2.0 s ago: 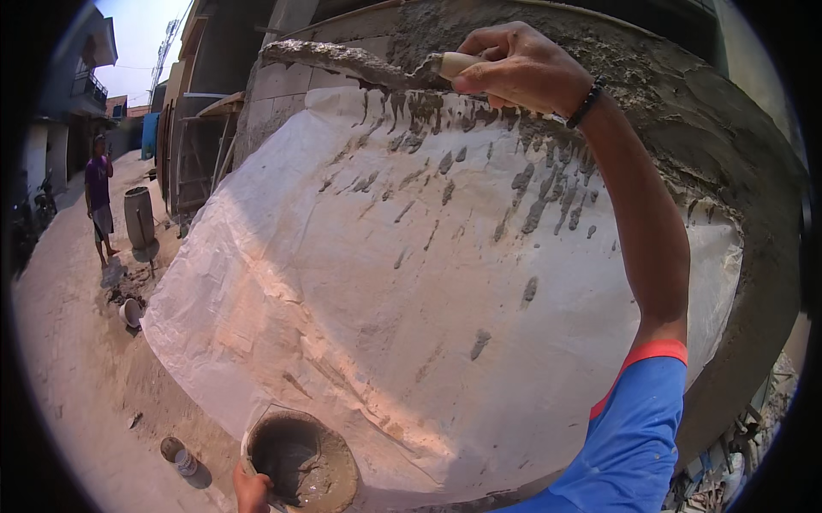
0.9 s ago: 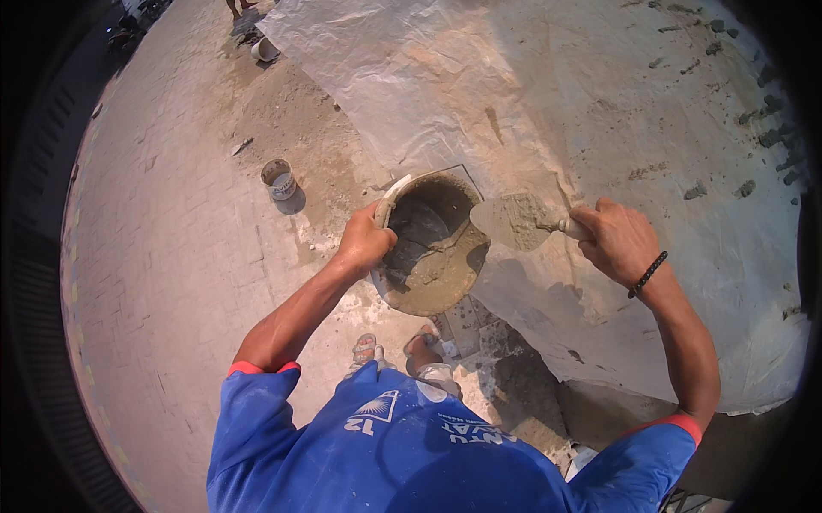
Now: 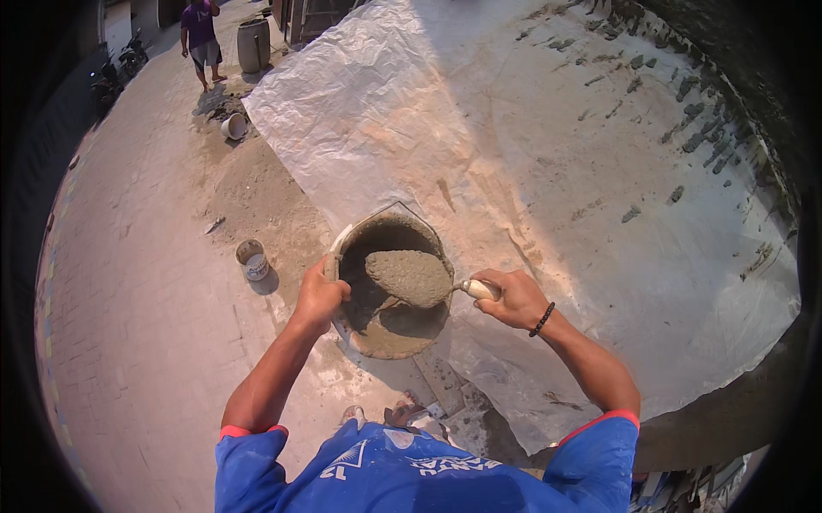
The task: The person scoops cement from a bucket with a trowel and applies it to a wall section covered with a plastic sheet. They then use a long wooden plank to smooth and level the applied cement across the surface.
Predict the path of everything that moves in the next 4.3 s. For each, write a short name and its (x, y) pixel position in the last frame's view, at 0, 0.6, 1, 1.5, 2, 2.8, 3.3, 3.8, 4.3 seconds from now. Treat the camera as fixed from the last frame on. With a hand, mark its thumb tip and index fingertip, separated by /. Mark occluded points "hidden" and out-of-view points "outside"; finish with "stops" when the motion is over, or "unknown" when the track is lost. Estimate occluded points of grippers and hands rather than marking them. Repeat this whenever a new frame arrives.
cement-coated white bucket: (390, 285) (404, 262) (397, 264) (384, 295) (349, 335) (394, 345) (430, 299) (436, 299) (405, 334)
trowel with pale handle: (430, 281) hidden hidden (725, 136) (412, 337) (411, 362) (579, 248) hidden hidden
left hand: (348, 291)/(351, 261) (364, 279)/(360, 254) (364, 279)/(359, 257) (355, 301)/(348, 282) (313, 329)/(321, 302) (342, 336)/(360, 302) (376, 287)/(392, 257) (386, 303)/(394, 268) (364, 335)/(374, 305)

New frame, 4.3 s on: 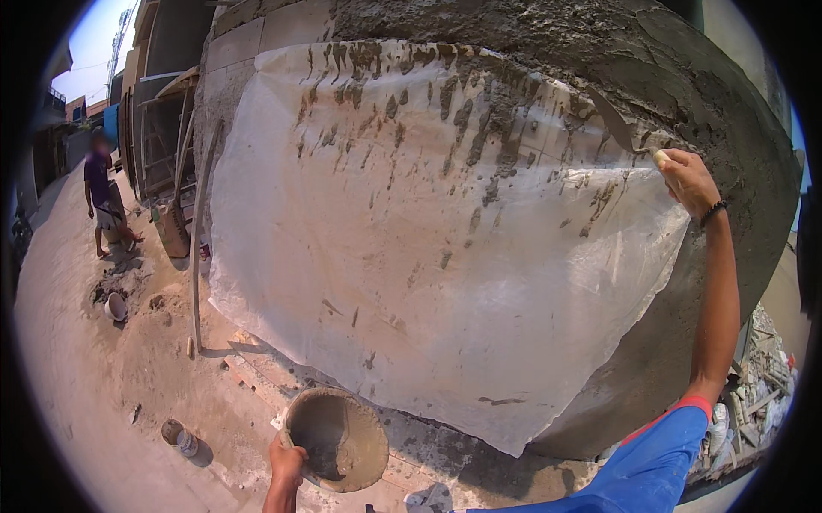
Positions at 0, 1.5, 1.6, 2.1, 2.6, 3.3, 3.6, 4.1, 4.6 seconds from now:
cement-coated white bucket: (334, 440) (428, 395) (429, 379) (391, 373) (335, 415) (479, 416) (528, 426) (501, 412) (460, 356)
trowel with pale handle: (632, 139) (488, 341) (506, 300) (530, 7) (651, 19) (534, 395) (532, 429) (499, 418) (480, 360)
left hand: (303, 454)/(298, 429) (383, 407)/(381, 378) (384, 395)/(382, 367) (352, 392)/(347, 365) (313, 438)/(299, 416) (450, 423)/(445, 396) (502, 422)/(503, 396) (463, 419)/(462, 387) (421, 363)/(419, 339)
right hand: (659, 163)/(653, 164) (547, 358)/(548, 334) (567, 323)/(569, 295) (591, 28)/(584, 29) (654, 26)/(654, 34) (575, 380)/(571, 375) (557, 424)/(553, 420) (539, 427)/(532, 407) (521, 369)/(513, 352)

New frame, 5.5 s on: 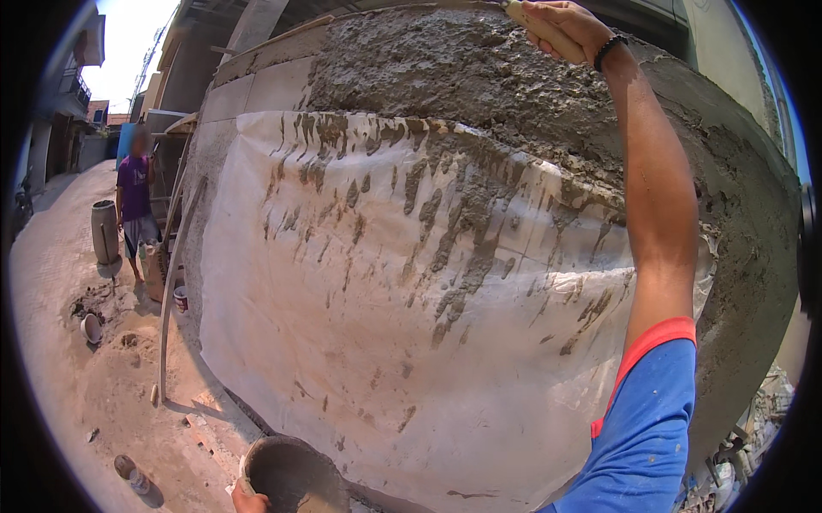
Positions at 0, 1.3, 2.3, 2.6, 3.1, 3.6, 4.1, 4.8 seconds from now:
cement-coated white bucket: (293, 478) outside outside outside outside outside outside outside
trowel with pale handle: (498, 6) outside outside outside outside outside outside outside
left hand: (265, 497)/(256, 471) outside outside outside outside outside outside outside
right hand: (519, 26)/(522, 27) outside outside outside outside outside outside outside

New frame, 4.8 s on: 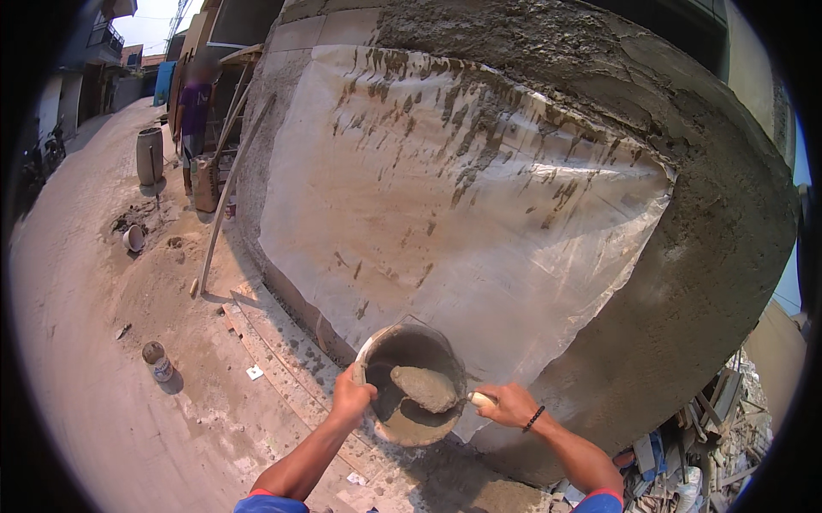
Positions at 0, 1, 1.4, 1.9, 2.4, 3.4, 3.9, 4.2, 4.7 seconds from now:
cement-coated white bucket: (410, 383) (255, 290) (254, 258) (254, 249) (253, 267) (269, 254) (259, 237) (262, 221) (273, 211)
trowel with pale handle: (439, 391) (282, 297) (275, 244) (294, 156) (345, 1) (288, 244) (267, 272) (273, 225) (328, 40)
left hand: (374, 391)/(374, 365) (230, 302)/(234, 286) (229, 270)/(232, 255) (232, 257)/(235, 245) (234, 267)/(236, 272) (252, 253)/(261, 242) (244, 233)/(255, 221) (239, 222)/(247, 211) (250, 216)/(253, 204)
right hand: (479, 411)/(476, 392) (307, 316)/(309, 299) (303, 251)/(309, 241) (316, 157)/(327, 148) (357, 2)/(366, 7) (307, 242)/(309, 240) (275, 277)/(278, 270) (290, 238)/(294, 230) (347, 42)/(358, 42)

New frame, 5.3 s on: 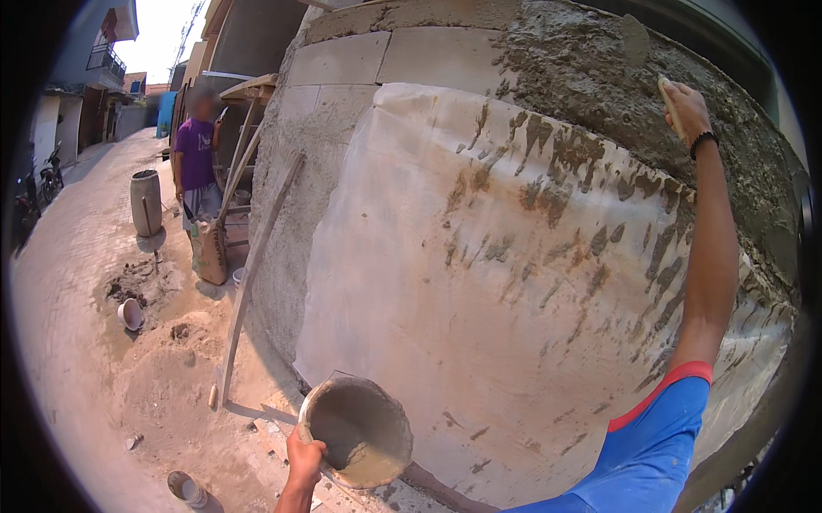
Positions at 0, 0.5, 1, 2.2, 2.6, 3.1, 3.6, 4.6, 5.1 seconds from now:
cement-coated white bucket: (356, 432) (365, 468) (386, 493) (367, 418) (352, 435) (380, 477) (384, 483) (383, 480) (377, 482)
trowel with pale handle: (647, 62) (417, 462) (421, 496) (524, 68) (646, 121) (415, 485) (400, 489) (399, 468) (393, 486)
left hand: (326, 449)/(319, 422) (329, 470)/(336, 444) (365, 489)/(379, 456) (327, 435)/(323, 403) (321, 450)/(316, 424) (341, 492)/(341, 467) (340, 493)/(344, 470) (343, 496)/(345, 471) (336, 495)/(338, 465)
right hand: (664, 80)/(661, 85) (468, 458)/(464, 451) (438, 506)/(437, 495) (566, 89)/(562, 106) (667, 144)/(660, 152) outside/(455, 507) (440, 508)/(425, 495) (427, 496)/(418, 480) (424, 507)/(416, 493)

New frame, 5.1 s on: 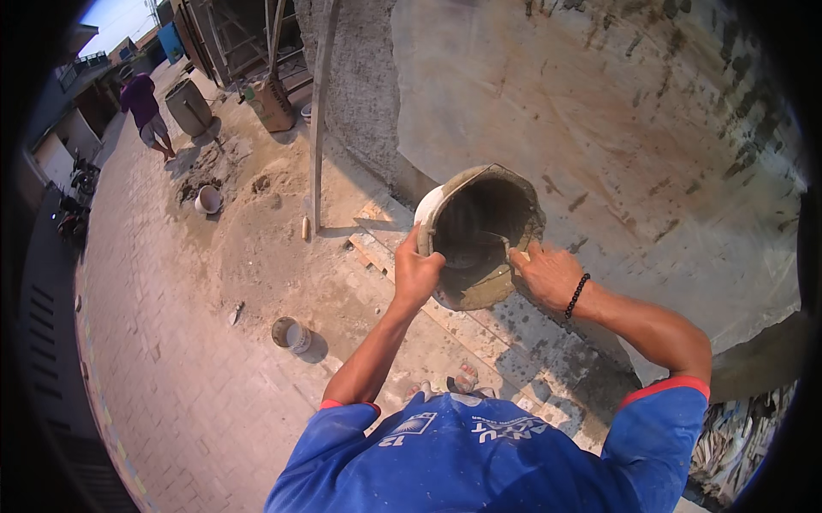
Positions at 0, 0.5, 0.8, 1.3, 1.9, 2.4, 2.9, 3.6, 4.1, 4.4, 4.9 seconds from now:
cement-coated white bucket: (480, 236) (480, 234) (471, 225) (465, 155) (485, 162) (465, 222) (458, 316) (455, 362) (469, 373) (498, 349) (522, 342)
trowel with pale handle: (497, 242) (516, 242) (477, 267) (525, 93) hidden hidden (546, 326) (463, 366) (482, 385) (510, 332) (536, 354)
left hand: (439, 257)/(438, 222) (450, 251)/(454, 204) (434, 241)/(431, 203) (425, 184)/(414, 151) (449, 194)/(436, 163) (434, 245)/(424, 217) (419, 339)/(417, 309) (404, 374)/(397, 330) (410, 394)/(410, 348) (457, 380)/(438, 338) (484, 381)/(468, 337)
right hand: (530, 268)/(521, 250) (528, 254)/(534, 247) (484, 282)/(484, 259) (587, 135)/(592, 118) unknown

